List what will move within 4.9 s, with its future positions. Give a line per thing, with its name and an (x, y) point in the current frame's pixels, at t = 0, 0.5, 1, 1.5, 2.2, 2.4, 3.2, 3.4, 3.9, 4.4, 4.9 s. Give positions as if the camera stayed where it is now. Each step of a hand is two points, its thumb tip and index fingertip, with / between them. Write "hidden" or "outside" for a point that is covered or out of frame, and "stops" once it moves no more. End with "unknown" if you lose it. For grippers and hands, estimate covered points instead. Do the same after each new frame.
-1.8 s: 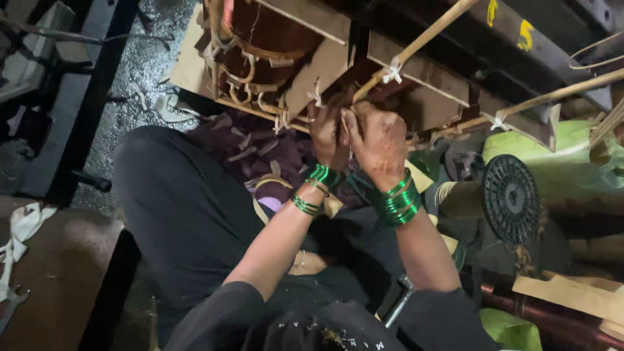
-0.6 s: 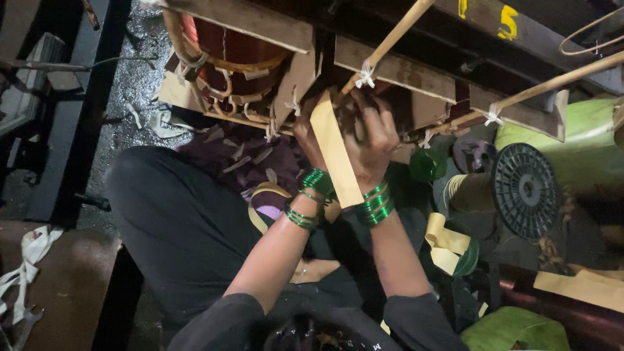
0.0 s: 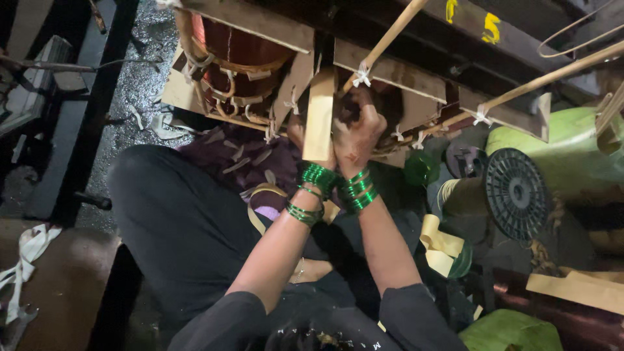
tan insulating paper strip: (319, 115) (298, 111) (319, 70) (359, 88) (367, 116) (354, 122) (290, 115) (292, 105) (301, 91) (305, 88) (341, 93)
left hand: (320, 113)/(316, 107) (327, 111)/(330, 100) (327, 113)/(324, 92) (331, 113)/(329, 100) (340, 105)/(331, 95) (345, 116)/(337, 98) (318, 102)/(319, 93) (323, 108)/(313, 100) (322, 107)/(320, 95) (321, 114)/(322, 90) (324, 114)/(326, 97)
right hand: (334, 110)/(352, 92) (347, 108)/(352, 92) (353, 103)/(358, 84) (363, 116)/(376, 100) (353, 142)/(367, 143) (334, 144)/(346, 145) (334, 96)/(346, 95) (335, 100)/(348, 96) (346, 119)/(352, 97) (332, 126)/(340, 107) (349, 109)/(358, 90)

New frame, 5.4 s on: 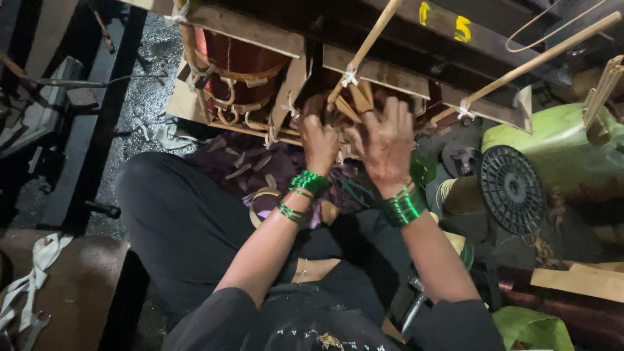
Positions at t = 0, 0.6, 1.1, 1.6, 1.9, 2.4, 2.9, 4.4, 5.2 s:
tan insulating paper strip: (355, 102) (358, 123) (330, 113) (300, 99) (311, 83) (346, 95) (330, 106) (338, 102) (311, 106)
left hand: (325, 121)/(324, 103) (330, 108)/(328, 100) (333, 121)/(318, 105) (320, 106)/(324, 105) (320, 112)/(313, 110) (330, 104)/(331, 95) (326, 129)/(327, 114) (321, 116)/(324, 101) (314, 114)/(317, 117)
right hand: (354, 130)/(367, 117) (374, 142)/(386, 135) (320, 136)/(330, 134) (341, 114)/(350, 108) (331, 110)/(339, 99) (351, 116)/(356, 104) (315, 133)/(323, 138) (348, 113)/(357, 113) (334, 121)/(340, 106)

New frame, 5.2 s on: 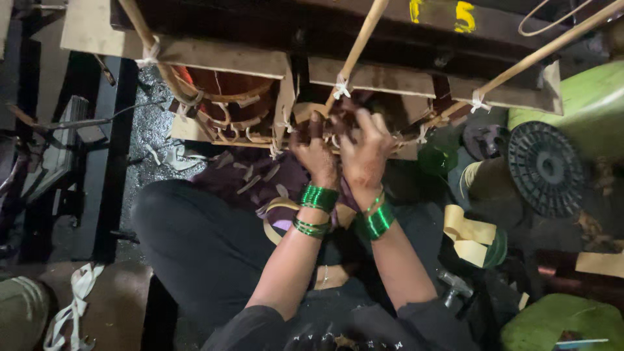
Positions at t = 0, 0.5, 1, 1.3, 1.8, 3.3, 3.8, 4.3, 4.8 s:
left hand: (315, 117)/(318, 120) (313, 127)/(299, 115) (289, 118)/(275, 126) (286, 125)/(275, 119) (298, 120)/(293, 111) (345, 114)/(346, 108) (344, 117)/(323, 96) (336, 117)/(328, 101) (337, 102)/(336, 95)
right hand: (333, 126)/(338, 109) (313, 116)/(326, 94) (436, 165)/(447, 157) (434, 155)/(446, 144) (430, 153)/(436, 139) (365, 125)/(351, 114) (357, 119)/(332, 110) (349, 121)/(335, 114) (373, 133)/(368, 128)

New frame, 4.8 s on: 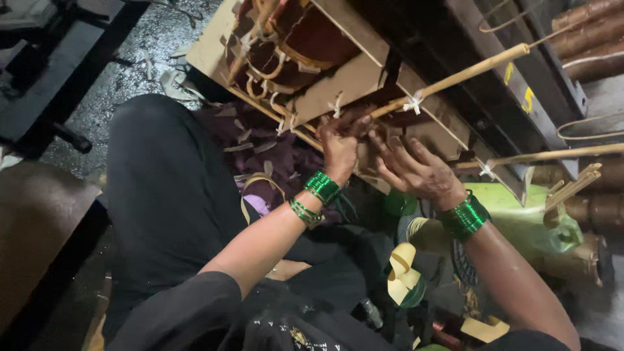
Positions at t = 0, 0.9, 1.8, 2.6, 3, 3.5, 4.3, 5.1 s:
tan insulating paper strip: hidden hidden (328, 224) (353, 268) (354, 271) (351, 281) (294, 255) (247, 252)
left hand: (367, 118)/(369, 111) (317, 133)/(322, 121) (299, 205)/(297, 198) (336, 234)/(338, 238) (337, 234)/(337, 238) (349, 261)/(348, 259) (248, 247)/(259, 248) (222, 190)/(229, 183)
right hand: (388, 159)/(385, 153) (351, 152)/(360, 140) (348, 239)/(352, 241) (373, 298)/(374, 294) (375, 297)/(373, 293) (361, 292)/(360, 289) (384, 198)/(402, 190) (404, 199)/(413, 189)

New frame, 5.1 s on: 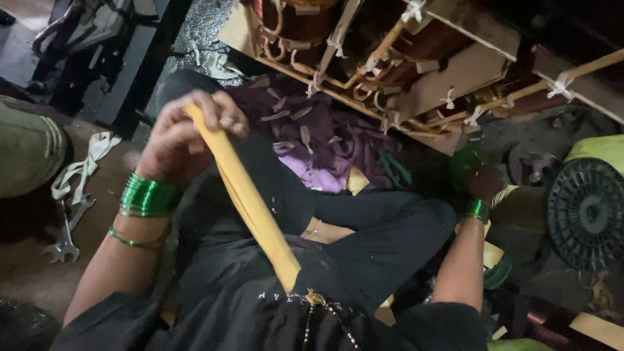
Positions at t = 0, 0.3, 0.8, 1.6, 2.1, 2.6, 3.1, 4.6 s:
tan insulating paper strip: (246, 195) (323, 201) (342, 200) (337, 167) (344, 161) (365, 175) (359, 179) hidden
left hand: (214, 133)/(221, 126) (324, 131)/(329, 130) (356, 152)/(361, 155) (390, 120)/(390, 115) (398, 117)/(397, 113) (389, 126)/(405, 117) (379, 127)/(392, 118) (386, 104)/(389, 98)
right hand: (480, 158)/(494, 144) (437, 182)/(454, 165) (373, 179)/(368, 162) (383, 110)/(381, 107) (382, 114)/(391, 100) (373, 122)/(380, 117) (378, 130)/(382, 123) (383, 115)/(390, 87)

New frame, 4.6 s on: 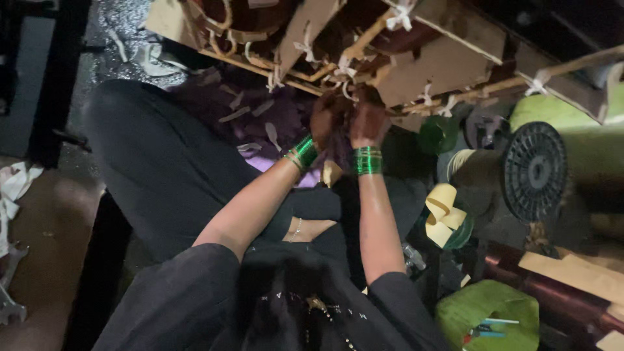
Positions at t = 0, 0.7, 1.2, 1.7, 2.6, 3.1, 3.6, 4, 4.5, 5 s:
tan insulating paper strip: hidden (342, 144) (344, 118) (357, 106) (375, 87) (348, 105) (351, 116) (358, 96) hidden hidden
left hand: (353, 91)/(356, 83) (366, 118)/(357, 118) (363, 88)/(363, 92) (360, 65)/(351, 64) (362, 75)/(359, 78) (358, 111)/(352, 98) (353, 84)/(354, 91) (361, 76)/(362, 84) (355, 82)/(354, 77) (362, 102)/(358, 94)
right hand: (350, 102)/(355, 72) (357, 106)/(355, 74) (367, 87)/(373, 65) (358, 102)/(371, 84) (355, 92)/(360, 70) (352, 93)/(353, 82) (357, 90)/(362, 79) (365, 87)/(377, 75) (359, 90)/(360, 51) (353, 94)/(356, 61)

